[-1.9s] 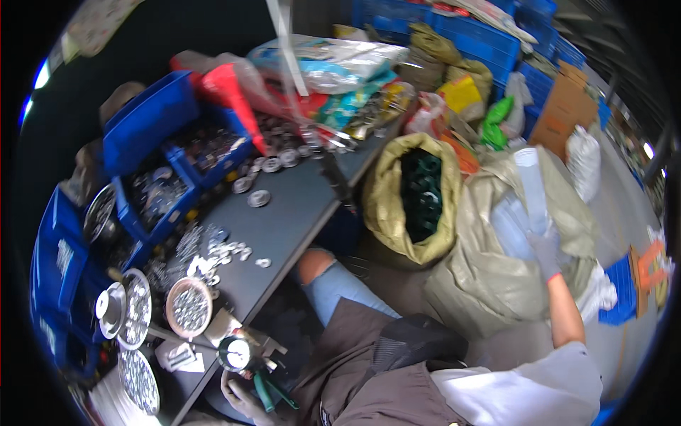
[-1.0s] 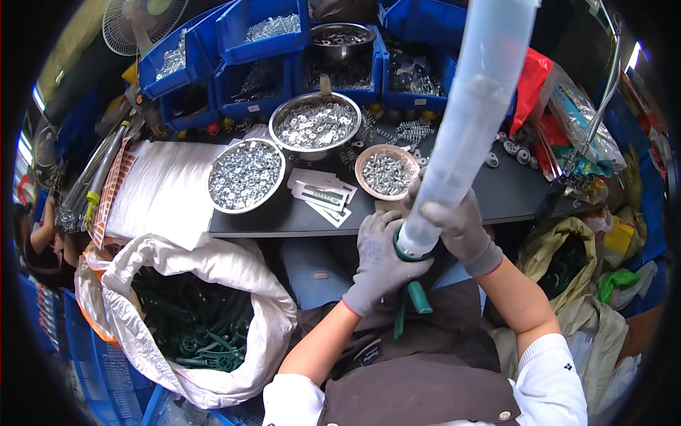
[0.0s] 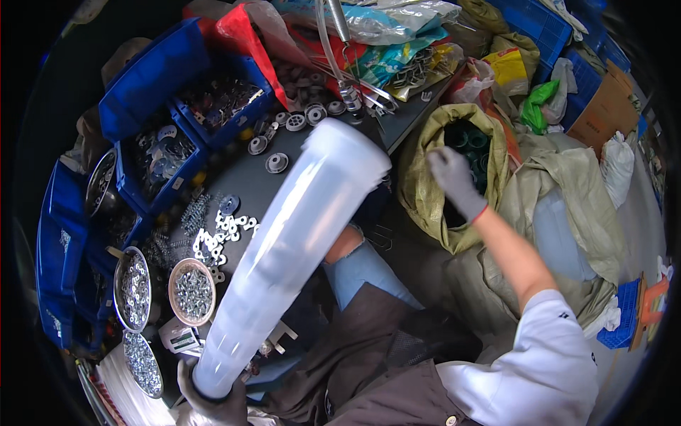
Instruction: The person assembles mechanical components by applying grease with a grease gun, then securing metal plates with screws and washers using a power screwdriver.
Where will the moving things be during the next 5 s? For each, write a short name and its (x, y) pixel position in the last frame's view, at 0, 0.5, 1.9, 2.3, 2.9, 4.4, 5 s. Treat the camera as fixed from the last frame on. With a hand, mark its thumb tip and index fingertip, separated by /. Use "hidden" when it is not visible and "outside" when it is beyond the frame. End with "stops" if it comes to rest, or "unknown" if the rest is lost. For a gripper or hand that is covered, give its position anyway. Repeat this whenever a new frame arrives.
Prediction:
translucent plastic barrel tube: (285, 250) (293, 298) (298, 354) (320, 342) (300, 327) (325, 349) (325, 349)
green caulking gun handle with plunger: (208, 398) (211, 401) outside (209, 420) (251, 404) (378, 290) (378, 290)
green end cap: hidden hidden (429, 246) (464, 252) (428, 191) (266, 403) (266, 403)
green and white label sticker: hidden hidden hidden hidden hidden (181, 341) (190, 323)
left hand: (228, 372)/(183, 363) (235, 387)/(190, 371) (233, 415)/(192, 402) (238, 407)/(195, 393) (259, 401)/(213, 380) (242, 356)/(222, 352) (229, 332)/(201, 325)
right hand: (428, 153)/(429, 154) (470, 181)/(468, 183) (387, 312)/(361, 288) (374, 308)/(354, 254) (417, 188)/(373, 166) (205, 336)/(187, 328) (194, 310)/(195, 299)

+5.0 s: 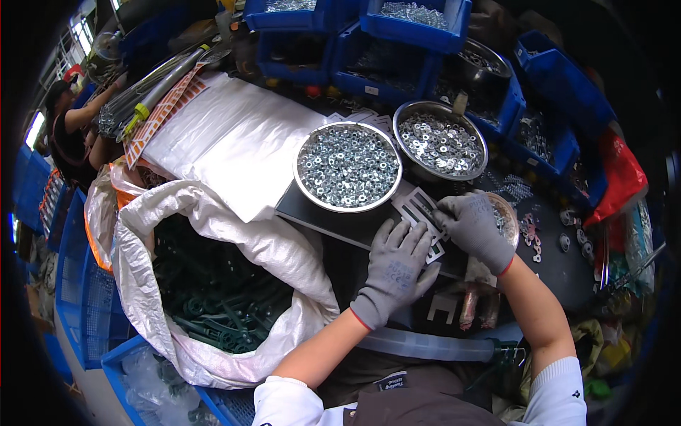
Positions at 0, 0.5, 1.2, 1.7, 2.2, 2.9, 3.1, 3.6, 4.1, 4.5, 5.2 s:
translucent plastic barrel tube: (413, 344) (413, 344) (413, 344) (413, 344) (415, 349) (417, 350) (405, 350) (444, 353) (488, 246) (458, 292) (391, 289)
green caulking gun handle with plunger: (507, 357) (507, 357) (507, 357) (507, 357) (507, 357) (505, 353) (507, 354) (554, 334) (514, 65) (378, 170) (297, 213)
green end cap: (351, 328) (351, 328) (351, 328) (351, 328) (341, 329) (345, 327) (337, 330) (380, 353) (434, 377) hidden hidden
green and white label sticker: (421, 217) (432, 245) (445, 326) (450, 360) (433, 349) (433, 350) (436, 355) (445, 370) hidden hidden hidden
left hand: (432, 264)/(430, 233) (435, 272)/(438, 272) (443, 349)/(448, 339) (338, 295)/(331, 270) (403, 373)/(421, 351) (409, 372)/(429, 346) (427, 364)/(451, 336) (458, 366)/(442, 346) (498, 282)/(490, 230) (267, 210)/(260, 193) (252, 185)/(251, 182)
right hand: (436, 216)/(442, 212) (463, 257)/(467, 236) (468, 342)/(467, 332) (462, 373)/(457, 363) (445, 378)/(445, 356) (472, 366)/(479, 347) (470, 365)/(478, 336) (508, 350)/(513, 332) (443, 360)/(478, 293) (476, 373)/(467, 333) (429, 367)/(429, 314)

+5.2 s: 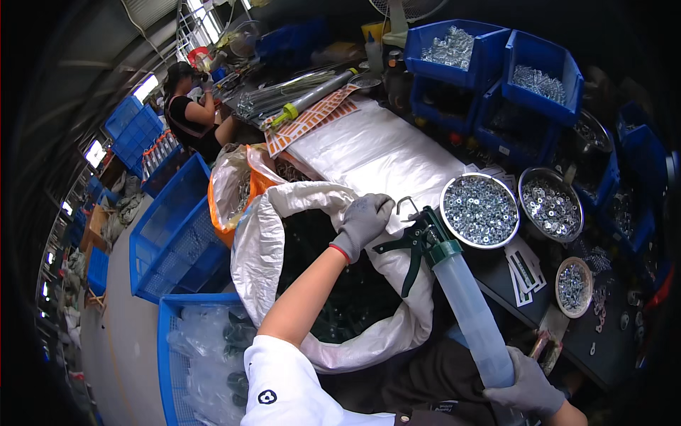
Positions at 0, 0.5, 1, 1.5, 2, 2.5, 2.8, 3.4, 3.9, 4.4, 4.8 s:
translucent plastic barrel tube: (476, 325) (482, 325) (519, 292) (489, 302) (531, 294) (331, 351) (235, 416) (239, 425) hidden hidden hidden
green caulking gun handle with plunger: (424, 239) (411, 235) (435, 205) (460, 178) (476, 175) (234, 384) hidden hidden hidden hidden hidden
green end cap: hidden (538, 413) (570, 383) hidden hidden hidden hidden hidden hidden hidden hidden
clear plastic bag: (383, 176) (392, 171) (400, 198) (453, 199) (508, 267) (330, 360) (214, 406) (234, 422) hidden hidden hidden
left hand: (393, 205)/(390, 202) (396, 176)/(391, 173) (367, 188)/(371, 174) (472, 197)/(454, 164) outside/(535, 419) (304, 383)/(282, 353) (208, 392)/(210, 388) (231, 402)/(230, 402) (329, 322)/(337, 309) (309, 302)/(300, 286) (389, 309)/(387, 259)
right hand: (484, 394)/(499, 352) (499, 374)/(488, 355) (553, 325)/(520, 317) (481, 365)/(504, 317) (532, 354)/(546, 301) (507, 333)/(508, 312) (479, 324)/(465, 309) (489, 368)/(486, 354) (544, 356)/(548, 344) (580, 347)/(587, 341) (598, 279)/(602, 277)

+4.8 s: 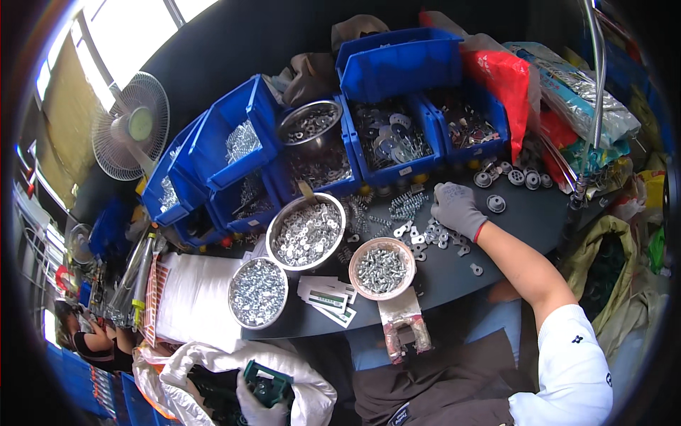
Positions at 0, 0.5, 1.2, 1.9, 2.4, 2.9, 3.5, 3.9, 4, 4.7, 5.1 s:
green caulking gun handle frame: (266, 386) (405, 246) (470, 220) (465, 225) (441, 216) (448, 224) (450, 254) (414, 276) (419, 276) (465, 259) (484, 255)
small metal release clip: hidden hidden hidden hidden (490, 187) (476, 239) (468, 233) (401, 277) (403, 282) (454, 288) (477, 281)
left hand: (277, 396)/(241, 371) (416, 288)/(413, 258) (464, 253)/(454, 231) (480, 265)/(470, 237) (457, 241)/(450, 225) (459, 236)/(453, 223) (465, 262)/(455, 225) (409, 308)/(413, 260) (410, 311)/(414, 262) (458, 303)/(444, 261) (463, 292)/(466, 260)
right hand: (434, 204)/(439, 197) (470, 253)/(473, 251) (495, 186)/(489, 189) (498, 184)/(492, 182) (489, 189)/(489, 180) (486, 256)/(486, 246) (479, 271)/(470, 249) (483, 269)/(473, 265) (480, 265)/(474, 261) (579, 220)/(578, 213) (577, 203)/(580, 200)

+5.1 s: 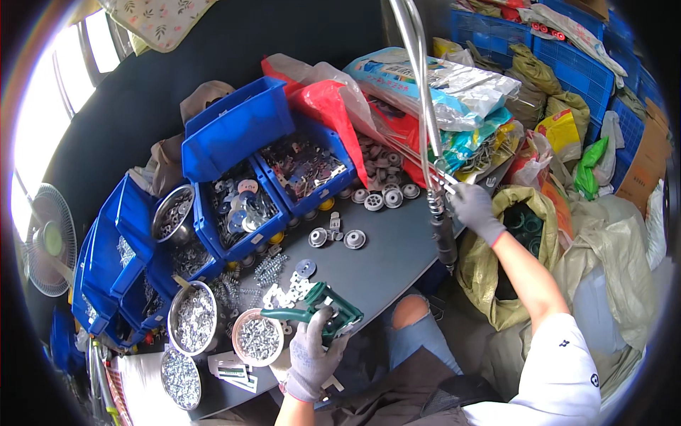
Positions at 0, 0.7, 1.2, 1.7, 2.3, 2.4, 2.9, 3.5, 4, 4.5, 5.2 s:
green caulking gun handle frame: (328, 309) (233, 346) (200, 358) (225, 353) (204, 390) (211, 408) (323, 412) (314, 411) (314, 411) (314, 411) (324, 423)
small metal release clip: (349, 324) (252, 324) (232, 345) (262, 339) (258, 372) (267, 385) hidden hidden hidden hidden hidden
long steel rod: (445, 181) (362, 290) (324, 331) (337, 338) (349, 362) (352, 370) (350, 378) hidden hidden hidden hidden
left hand: (343, 336)/(326, 312) (262, 340)/(248, 314) (239, 359)/(221, 336) (267, 355)/(238, 329) (287, 393)/(228, 359) (299, 407)/(235, 373) outside/(340, 418) (262, 345)/(262, 336) (264, 292)/(260, 286) (270, 378)/(263, 366) (324, 402)/(294, 383)
right hand: (451, 196)/(455, 191) (465, 321)/(446, 312) (438, 343)/(398, 346) (380, 349)/(353, 339) (357, 367)/(330, 354) (344, 369)/(318, 357) (360, 379)/(367, 375) (520, 245)/(523, 235) (507, 287)/(496, 284) (544, 246)/(546, 236) (303, 377)/(288, 373)

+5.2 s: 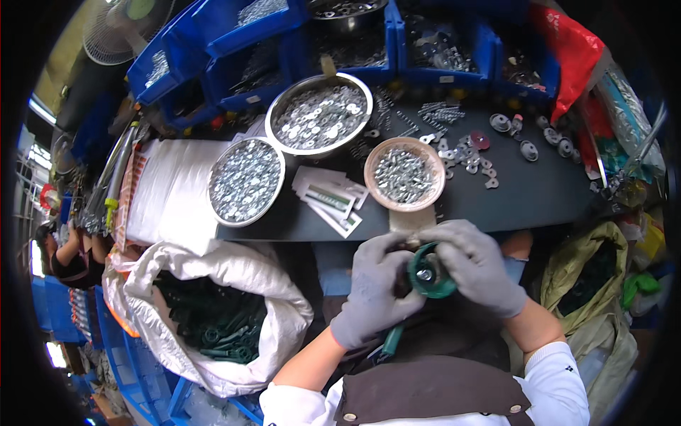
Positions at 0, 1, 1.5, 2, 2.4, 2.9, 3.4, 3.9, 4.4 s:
small silver screw: hidden hidden hidden hidden hidden (445, 248) (455, 252) (453, 256) (424, 260)
black power screwdriver: hidden hidden hidden (586, 212) (585, 223) (595, 241) (581, 245) (578, 243) (540, 241)
left hand: (424, 289)/(413, 249) (428, 294)/(426, 240) (421, 300)/(415, 240) (401, 181)/(407, 166) (403, 180)/(408, 170) (433, 256)/(438, 235) (434, 271)/(440, 251) (406, 302)/(420, 272) (417, 325)/(432, 283)
right hand: (442, 249)/(427, 235) (444, 278)/(436, 271) (448, 305)/(451, 273) (575, 206)/(602, 202) (569, 222)/(582, 212) (617, 259)/(616, 170) (603, 253)/(601, 170) (609, 237)/(598, 178) (534, 262)/(542, 192)

